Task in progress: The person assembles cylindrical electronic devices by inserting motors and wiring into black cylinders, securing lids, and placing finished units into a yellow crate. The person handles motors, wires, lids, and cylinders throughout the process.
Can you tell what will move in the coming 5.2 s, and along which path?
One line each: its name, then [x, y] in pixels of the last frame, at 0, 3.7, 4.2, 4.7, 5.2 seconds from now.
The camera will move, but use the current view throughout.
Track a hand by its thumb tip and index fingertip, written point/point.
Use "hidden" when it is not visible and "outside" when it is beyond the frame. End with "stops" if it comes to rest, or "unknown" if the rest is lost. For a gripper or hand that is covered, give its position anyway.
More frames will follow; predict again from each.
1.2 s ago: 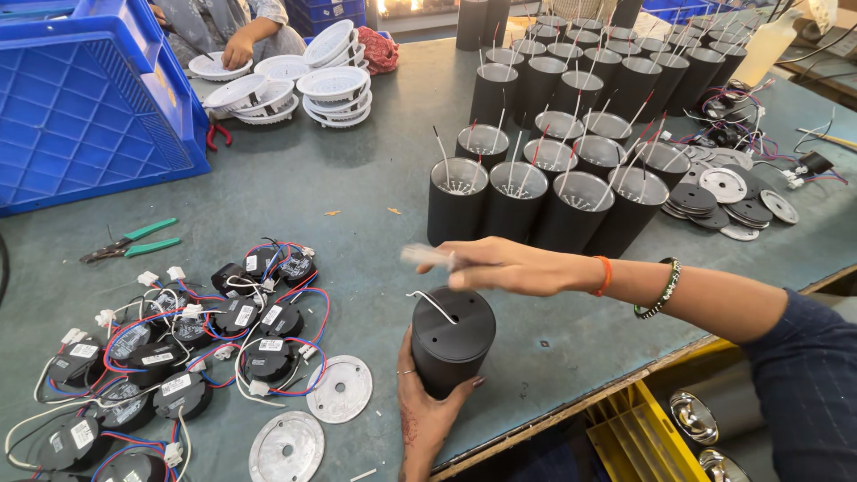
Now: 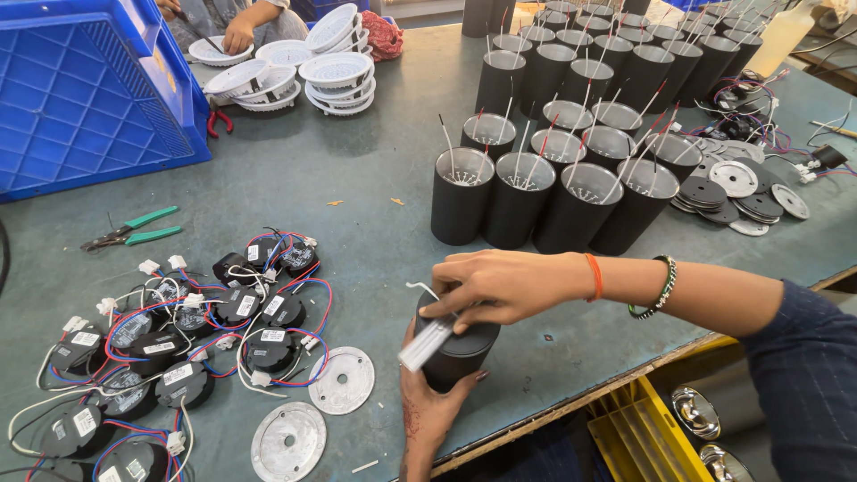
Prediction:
black cylinder with lid: [453, 348] outside hidden hidden hidden
clear plastic strip: [427, 344] [627, 291] stops
black cylinder housing: [461, 195] [461, 195] [461, 195] [629, 239] [687, 346]
round black motor with wires: [270, 349] [270, 349] [270, 349] [270, 349] [467, 356]
left hand: [483, 374]/[424, 320] [584, 359]/[577, 338] [613, 373]/[610, 357] [498, 469]/[488, 453] [517, 371]/[499, 364]
right hand: [460, 336]/[419, 314] outside [711, 219]/[718, 196] [647, 254]/[642, 229] [714, 369]/[699, 350]

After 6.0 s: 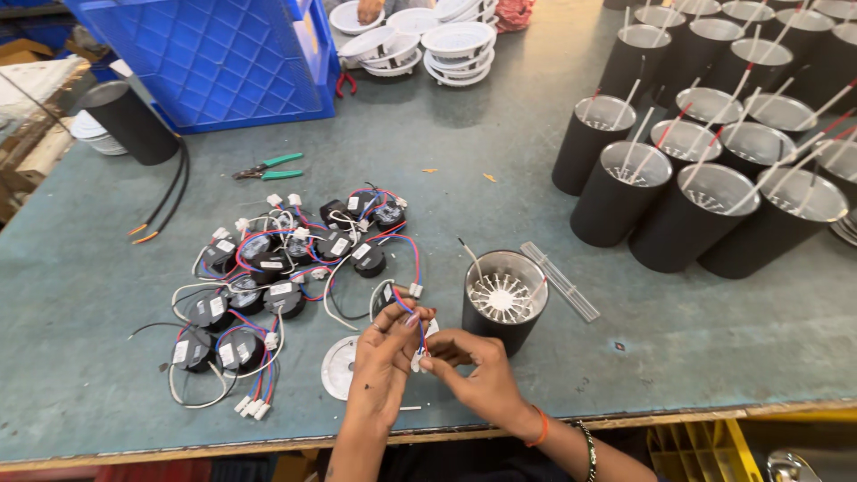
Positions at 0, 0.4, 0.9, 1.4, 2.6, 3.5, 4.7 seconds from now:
round black motor with wires: [388, 297] [393, 306] [397, 312] [393, 313] [359, 367] [365, 369] hidden
left hand: [410, 320]/[416, 308] [419, 374]/[436, 336] [442, 374]/[420, 348] [330, 310]/[339, 297] [448, 298]/[463, 289] [461, 301]/[469, 306] [436, 304]/[445, 308]
right hand: [421, 366]/[423, 345] [443, 376]/[449, 340] [454, 358]/[437, 336] [480, 359]/[474, 348] [485, 300]/[481, 289] [479, 308]/[479, 296] [478, 304]/[476, 296]

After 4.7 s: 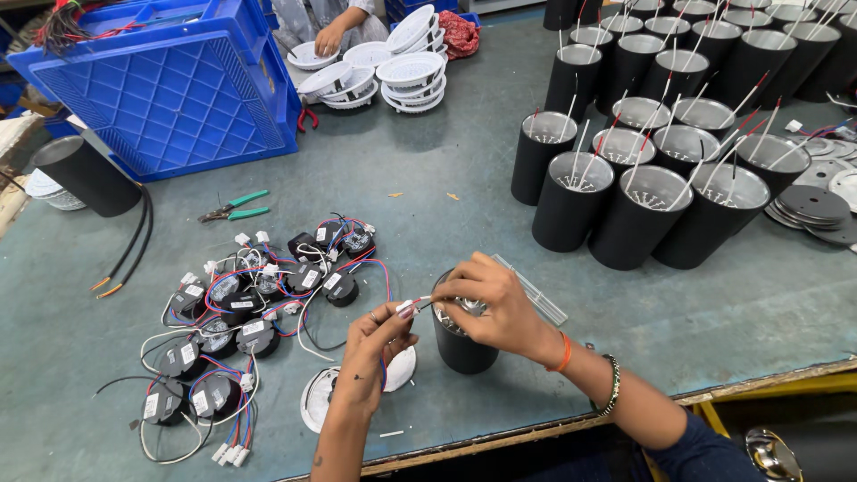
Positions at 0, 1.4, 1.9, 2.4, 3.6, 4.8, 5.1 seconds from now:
black cylinder housing: [465, 332] [465, 332] [465, 332] [465, 332] [477, 349] [485, 350] [492, 358]
round black motor with wires: hidden [343, 390] [385, 399] [561, 349] [474, 321] [476, 329] [487, 333]
left hand: [404, 313]/[413, 316] [358, 423]/[339, 365] [378, 403]/[377, 367] [492, 387]/[485, 335] [479, 337]/[466, 295] [461, 306]/[465, 271] [471, 308]/[480, 271]
right hand: [441, 307]/[437, 299] [448, 297]/[443, 275] [432, 441]/[421, 399] [577, 372]/[557, 320] [482, 322]/[489, 296] [513, 337]/[508, 309] [511, 292]/[495, 266]

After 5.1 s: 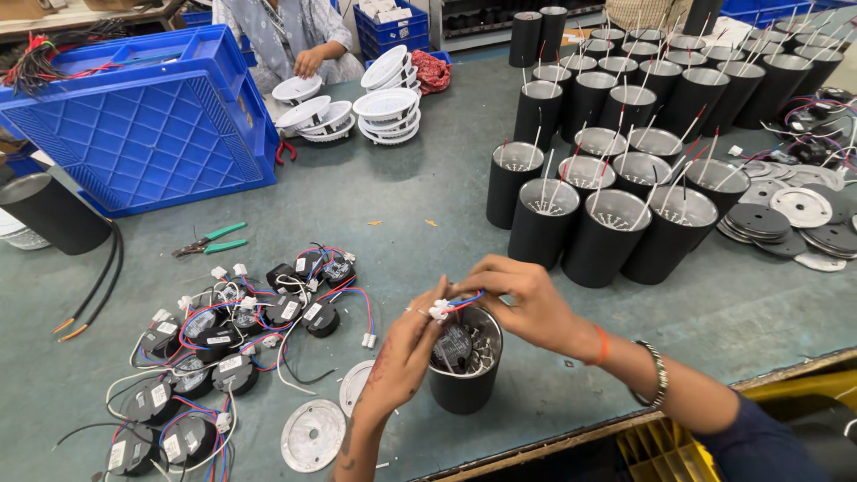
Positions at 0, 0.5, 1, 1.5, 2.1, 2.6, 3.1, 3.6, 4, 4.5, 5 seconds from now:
black cylinder housing: [463, 364] [463, 364] [463, 364] [463, 364] [463, 364] [471, 367] [480, 363] [481, 353] [474, 346] [452, 349] [458, 355]
round black motor with wires: [453, 344] [460, 344] [460, 348] [457, 353] [448, 348] [471, 355] [481, 351] [483, 344] [475, 333] [456, 337] [464, 342]
left hand: [437, 320]/[445, 285] [452, 316]/[457, 290] [459, 327]/[467, 317] [448, 327]/[457, 314] [443, 319]/[446, 314] [452, 339]/[446, 334] [456, 338]/[463, 317] [458, 334]/[467, 317] [449, 333]/[452, 310] [428, 320]/[430, 327] [438, 326]/[438, 321]
right hand: [474, 302]/[457, 277] [483, 311]/[456, 301] [486, 330]/[479, 319] [476, 348]/[474, 329] [470, 351]/[465, 337] [469, 329]/[465, 304] [468, 324]/[461, 299] [477, 320]/[471, 295] [461, 314]/[461, 291] [489, 372]/[471, 338] [496, 315]/[493, 324]

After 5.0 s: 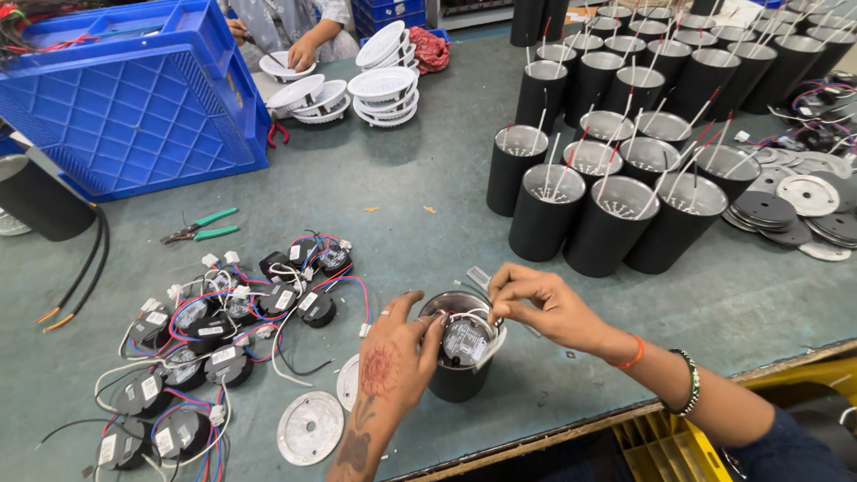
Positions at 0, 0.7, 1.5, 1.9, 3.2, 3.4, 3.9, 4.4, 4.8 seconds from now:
round metal lid: [311, 427] [311, 427] [311, 427] [303, 429] [448, 420] [501, 386] [524, 314] [521, 317] [532, 343]
round metal lid: [355, 383] [355, 383] [355, 383] [360, 383] [489, 421] [540, 335] [591, 338] stops
left hand: [437, 323]/[437, 317] [463, 328]/[469, 298] [492, 296]/[503, 292] [482, 302]/[483, 317] [484, 288]/[483, 283] [484, 287]/[481, 285] [489, 294]/[485, 287] [501, 293]/[494, 292] [503, 296]/[496, 299]
right hand: [498, 312]/[495, 321] [502, 311]/[493, 308] [437, 466]/[424, 450] [299, 461]/[291, 412] [493, 422]/[471, 412] [529, 377]/[517, 372] [541, 348]/[542, 304] [516, 338]/[513, 288] [536, 363]/[544, 328]

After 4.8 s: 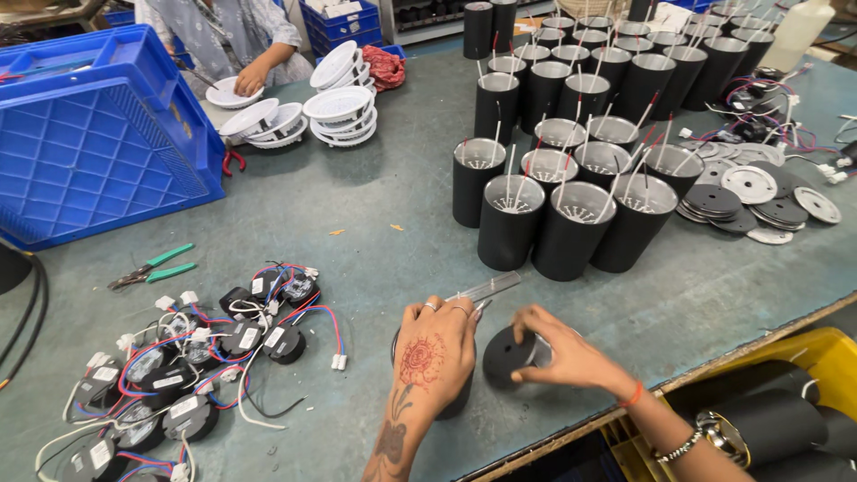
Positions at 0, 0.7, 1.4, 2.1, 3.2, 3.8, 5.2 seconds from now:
black cylinder housing: [439, 370] [439, 370] [439, 370] [449, 393] [439, 398] [439, 398] [428, 399]
round metal lid: [509, 357] [526, 305] [495, 313] [474, 360] [463, 366] [436, 370] [419, 386]
left hand: [474, 315]/[467, 318] [475, 327]/[478, 316] [473, 328]/[472, 322] [463, 369]/[431, 326] [423, 366]/[419, 357] [403, 360]/[400, 346] [467, 430]/[398, 367]
right hand: [515, 378]/[520, 340] [553, 300]/[507, 278] [521, 311]/[472, 286] [484, 410]/[461, 291] [472, 415]/[438, 327] [459, 411]/[406, 354] [464, 412]/[388, 369]

